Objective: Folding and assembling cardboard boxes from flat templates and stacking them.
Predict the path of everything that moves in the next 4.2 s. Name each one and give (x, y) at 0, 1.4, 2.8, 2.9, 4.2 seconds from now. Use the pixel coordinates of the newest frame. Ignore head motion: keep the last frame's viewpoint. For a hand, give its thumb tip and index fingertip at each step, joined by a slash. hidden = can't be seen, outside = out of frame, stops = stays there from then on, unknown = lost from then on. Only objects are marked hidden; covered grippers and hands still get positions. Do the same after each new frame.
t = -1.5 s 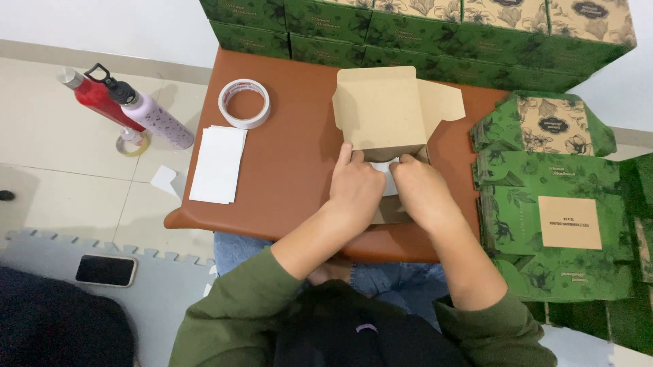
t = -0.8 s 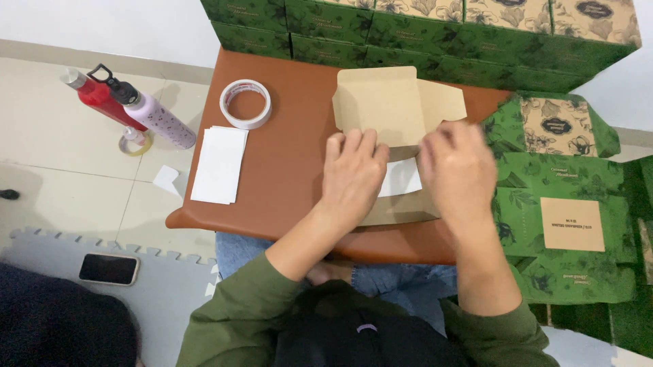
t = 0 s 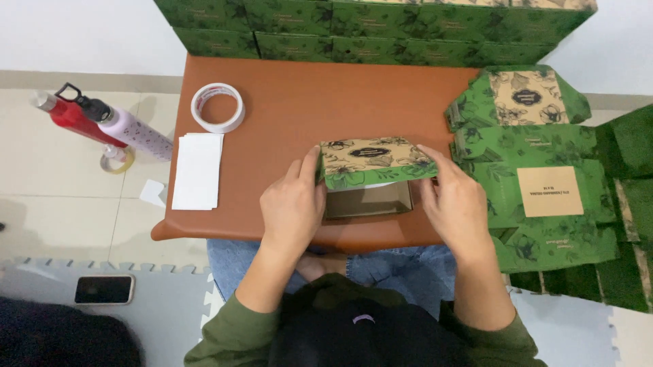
green and tan floral cardboard box: (371, 175) (365, 177) (362, 177) (362, 177) (242, 20)
left hand: (318, 187)/(317, 149) (314, 205)/(305, 151) (326, 217)/(327, 217) (328, 219)/(328, 217) (181, 87)/(161, 51)
right hand: (430, 183)/(419, 147) (410, 206)/(406, 166) (409, 210)/(406, 209) (410, 211)/(405, 208) (292, 89)/(298, 65)

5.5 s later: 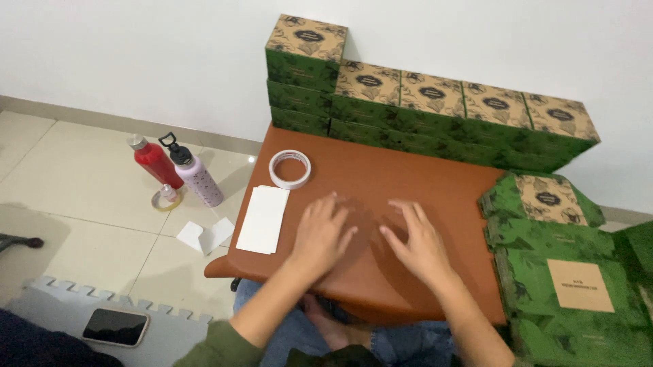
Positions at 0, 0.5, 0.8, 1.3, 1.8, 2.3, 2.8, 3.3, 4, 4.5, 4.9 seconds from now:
green and tan cardboard box template: (566, 260) (566, 260) (566, 260) (566, 260) (566, 260) (566, 260) (566, 267) (563, 266) (603, 247) (588, 233) (587, 210)
left hand: (354, 231)/(351, 212) (393, 272)/(386, 242) (385, 256)/(386, 238) (383, 255)/(385, 245) (401, 266)/(400, 241) (523, 345)/(523, 282) (526, 348)/(522, 284) (530, 345)/(520, 275) (484, 337)/(495, 284) (511, 326)/(561, 314) outside/(548, 300)
right hand: (383, 231)/(390, 204) (414, 274)/(421, 249) (418, 269)/(427, 245) (419, 269)/(427, 245) (436, 288)/(444, 264) (524, 361)/(544, 326) (530, 364)/(543, 325) (616, 365)/(601, 319) outside outside outside

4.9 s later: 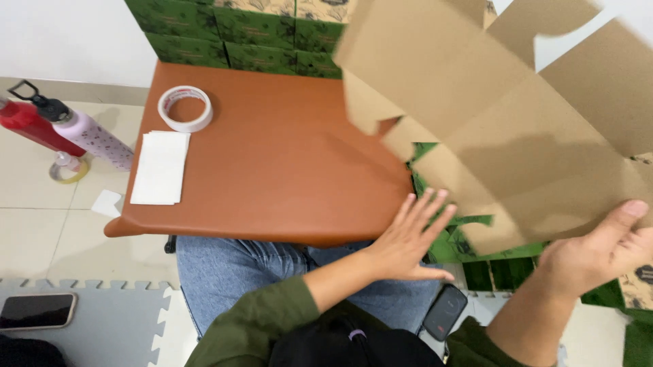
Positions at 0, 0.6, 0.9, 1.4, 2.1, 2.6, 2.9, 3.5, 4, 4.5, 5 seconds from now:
green and tan cardboard box template: (500, 112) (310, 190) (346, 176) (332, 162) (327, 142) (330, 148) (324, 186) (327, 170) (328, 170) (325, 180) (318, 191)
left hand: (449, 278)/(451, 206) (293, 246)/(294, 209) (268, 217)/(274, 193) (300, 252)/(299, 223) (289, 200)/(301, 177) (311, 226)/(304, 181) (262, 252)/(282, 232) (273, 177)/(259, 155) (269, 179)/(255, 156) (268, 174)/(238, 143) (318, 205)/(299, 172)
right hand: (638, 212)/(622, 203) (370, 258)/(367, 252) (376, 258)/(373, 251) (366, 257)/(358, 260) (298, 235)/(304, 194) (353, 209)/(362, 176) (394, 258)/(366, 229) (374, 189)/(393, 157) (281, 195)/(270, 168) (347, 211)/(364, 182) (340, 234)/(366, 193)

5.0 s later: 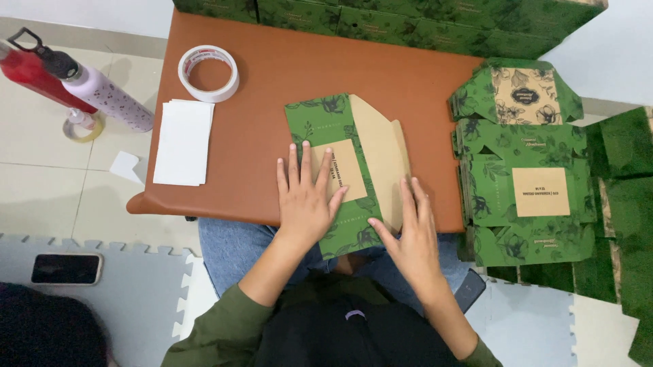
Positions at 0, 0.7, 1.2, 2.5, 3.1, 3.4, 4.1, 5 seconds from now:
green and tan cardboard box template: (347, 171) (349, 171) (346, 167) (320, 184) (324, 189) (356, 114) (365, 103) (364, 105)
left hand: (348, 188)/(330, 151) (351, 187)/(332, 149) (387, 209)/(373, 192) (302, 241)/(294, 204) (320, 260)/(311, 217) (371, 234)/(379, 198) (327, 200)/(339, 183) (367, 204)/(362, 183)
right hand: (371, 222)/(403, 180) (379, 174)/(392, 144) (410, 185)/(413, 185) (324, 156)/(347, 119) (401, 185)/(403, 178) (418, 77)/(433, 62) (426, 196)/(417, 187) (383, 200)/(384, 189)

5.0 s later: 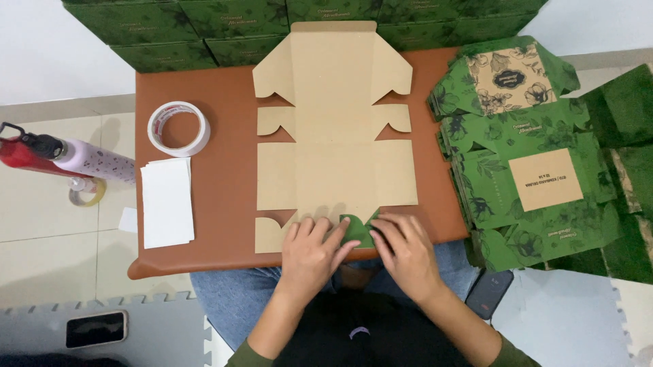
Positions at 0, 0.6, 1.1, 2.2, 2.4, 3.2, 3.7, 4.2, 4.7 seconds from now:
green and tan cardboard box template: (335, 141) (333, 143) (330, 148) (322, 170) (324, 167) (341, 180) (338, 172) (343, 170) (343, 167)
left hand: (357, 241)/(348, 221) (356, 239)/(352, 207) (360, 243)/(353, 211) (325, 257)/(330, 238) (286, 275)/(253, 258) (339, 303)/(337, 281) (337, 279)/(330, 267) (342, 273)/(316, 250) (342, 236)/(329, 202)
right hand: (373, 233)/(371, 222) (374, 211)/(365, 183) (364, 172)/(359, 149) (359, 265)/(343, 250) (362, 276)/(350, 250) (395, 277)/(391, 267) (360, 290)/(354, 256) (358, 273)/(343, 253) (357, 273)/(344, 253)

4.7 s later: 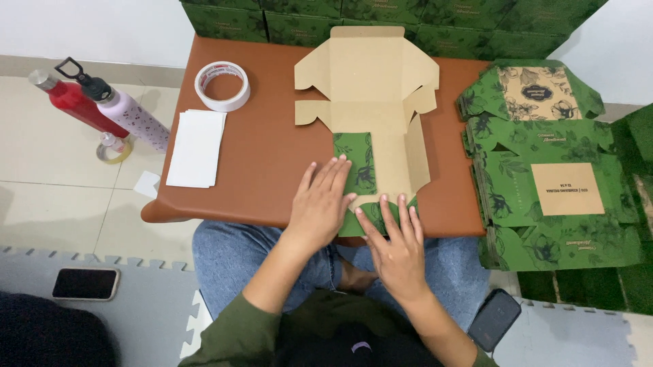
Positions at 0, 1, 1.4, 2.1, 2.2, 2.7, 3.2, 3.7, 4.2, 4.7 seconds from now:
green and tan cardboard box template: (367, 131) (364, 162) (363, 162) (364, 161) (366, 159) (368, 163) (372, 164) (364, 156) (343, 169) (342, 171)
left hand: (355, 195)/(349, 162) (343, 175)/(323, 147) (342, 156)/(334, 130) (345, 147)/(339, 123) (348, 145)/(340, 118) (357, 117)/(346, 105) (353, 98)/(355, 80) (303, 132)/(286, 121) (270, 171)/(242, 162) (375, 214)/(377, 203)
right hand: (364, 234)/(355, 212) (390, 176)/(406, 145) (390, 164)/(391, 139) (379, 152)/(385, 133) (381, 148)/(388, 130) (400, 123)/(389, 112) (395, 92)/(386, 79) (474, 142)/(460, 122) (450, 237)/(449, 230) (455, 234)/(444, 231)

